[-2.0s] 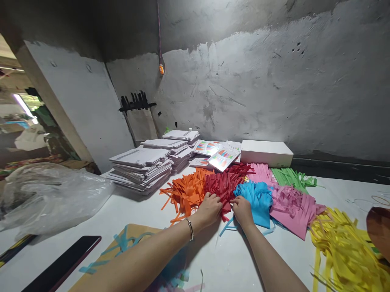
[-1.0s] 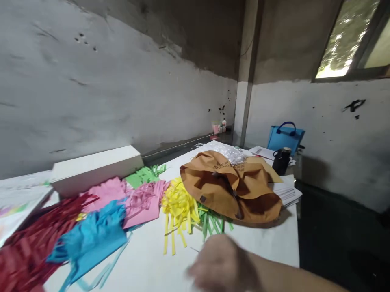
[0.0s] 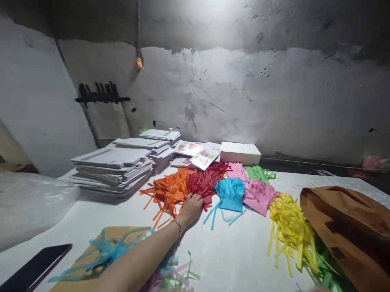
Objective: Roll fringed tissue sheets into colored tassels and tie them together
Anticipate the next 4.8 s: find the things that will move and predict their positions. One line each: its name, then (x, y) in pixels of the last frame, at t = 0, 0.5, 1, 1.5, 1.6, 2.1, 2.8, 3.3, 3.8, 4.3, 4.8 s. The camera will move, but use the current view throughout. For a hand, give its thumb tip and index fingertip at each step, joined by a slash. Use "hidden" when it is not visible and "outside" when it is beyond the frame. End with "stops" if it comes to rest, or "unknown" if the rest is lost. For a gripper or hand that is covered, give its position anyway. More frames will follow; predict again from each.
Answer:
red fringed tissue sheet: (202, 190) (203, 188) (202, 189) (202, 190) (202, 189) (203, 190) outside hidden hidden outside outside
left hand: (205, 206)/(203, 204) (202, 206)/(202, 206) (201, 207)/(206, 197) (203, 205)/(204, 206) (203, 205)/(204, 207) (189, 197)/(193, 200) outside unknown

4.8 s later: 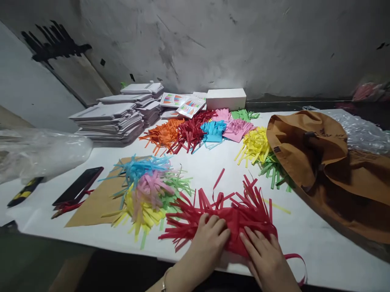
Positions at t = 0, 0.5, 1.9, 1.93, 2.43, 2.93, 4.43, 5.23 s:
left hand: (229, 239)/(232, 235) (213, 236)/(222, 236) (221, 250)/(223, 253) (220, 248)/(223, 252) (221, 243)/(225, 250) (219, 242)/(225, 248) (221, 228)/(226, 230) (219, 220)/(219, 226)
right hand: (247, 251)/(239, 235) (295, 255)/(297, 229) (261, 255)/(245, 244) (257, 254)/(245, 243) (282, 234)/(286, 220) (259, 249)/(253, 234) unknown

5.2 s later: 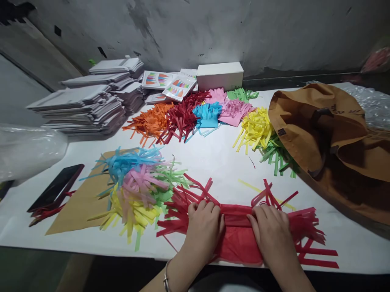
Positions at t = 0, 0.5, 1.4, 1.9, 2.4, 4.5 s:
red fringed tissue tassel sheet: (236, 216) (231, 216) (232, 218) (229, 217) (239, 218) (371, 274)
left hand: (220, 213)/(220, 220) (225, 224)/(228, 228) (226, 224)/(229, 225) (223, 221)/(228, 225) (224, 223)/(227, 227) (378, 280)/(335, 266)
right hand: (252, 214)/(250, 218) (239, 227)/(234, 229) (237, 223)/(233, 228) (237, 224)/(232, 230) (258, 225)/(251, 227) outside/(380, 269)

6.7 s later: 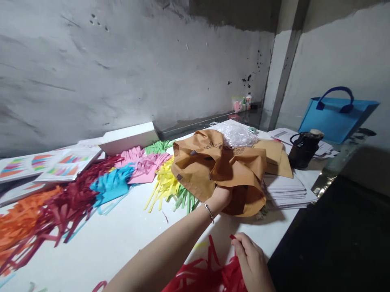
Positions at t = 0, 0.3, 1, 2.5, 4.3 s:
red fringed tissue tassel sheet: (234, 240) (234, 239) outside outside outside
right hand: (236, 239)/(232, 245) (236, 240)/(232, 245) outside outside unknown

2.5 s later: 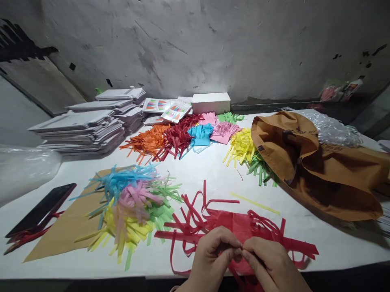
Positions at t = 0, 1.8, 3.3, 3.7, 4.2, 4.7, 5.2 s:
red fringed tissue sheet: (235, 227) hidden (235, 240) (237, 243) (231, 239) (232, 242) (231, 245)
red fringed tissue tassel sheet: (239, 255) (138, 191) stops
left hand: (235, 249)/(238, 251) (109, 211)/(92, 195) (208, 231)/(209, 238) (211, 229)/(208, 234) (204, 222)/(206, 223) (222, 247)/(227, 246) (212, 232)/(213, 240)

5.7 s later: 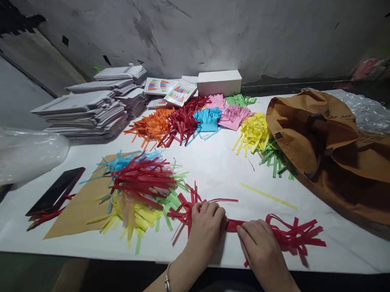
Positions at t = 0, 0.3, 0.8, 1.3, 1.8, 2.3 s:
red fringed tissue sheet: (233, 225) (233, 231) (239, 231) (230, 231) (229, 230) (239, 231)
left hand: (222, 218)/(224, 221) (227, 229)/(229, 235) (219, 227)/(222, 234) (222, 229)/(227, 233) (227, 231)/(229, 233) (223, 228)/(227, 234)
right hand: (247, 232)/(237, 232) (240, 233)/(233, 235) (259, 224)/(257, 231) (239, 233)/(232, 238) (233, 228)/(231, 235) (258, 226)/(253, 231)

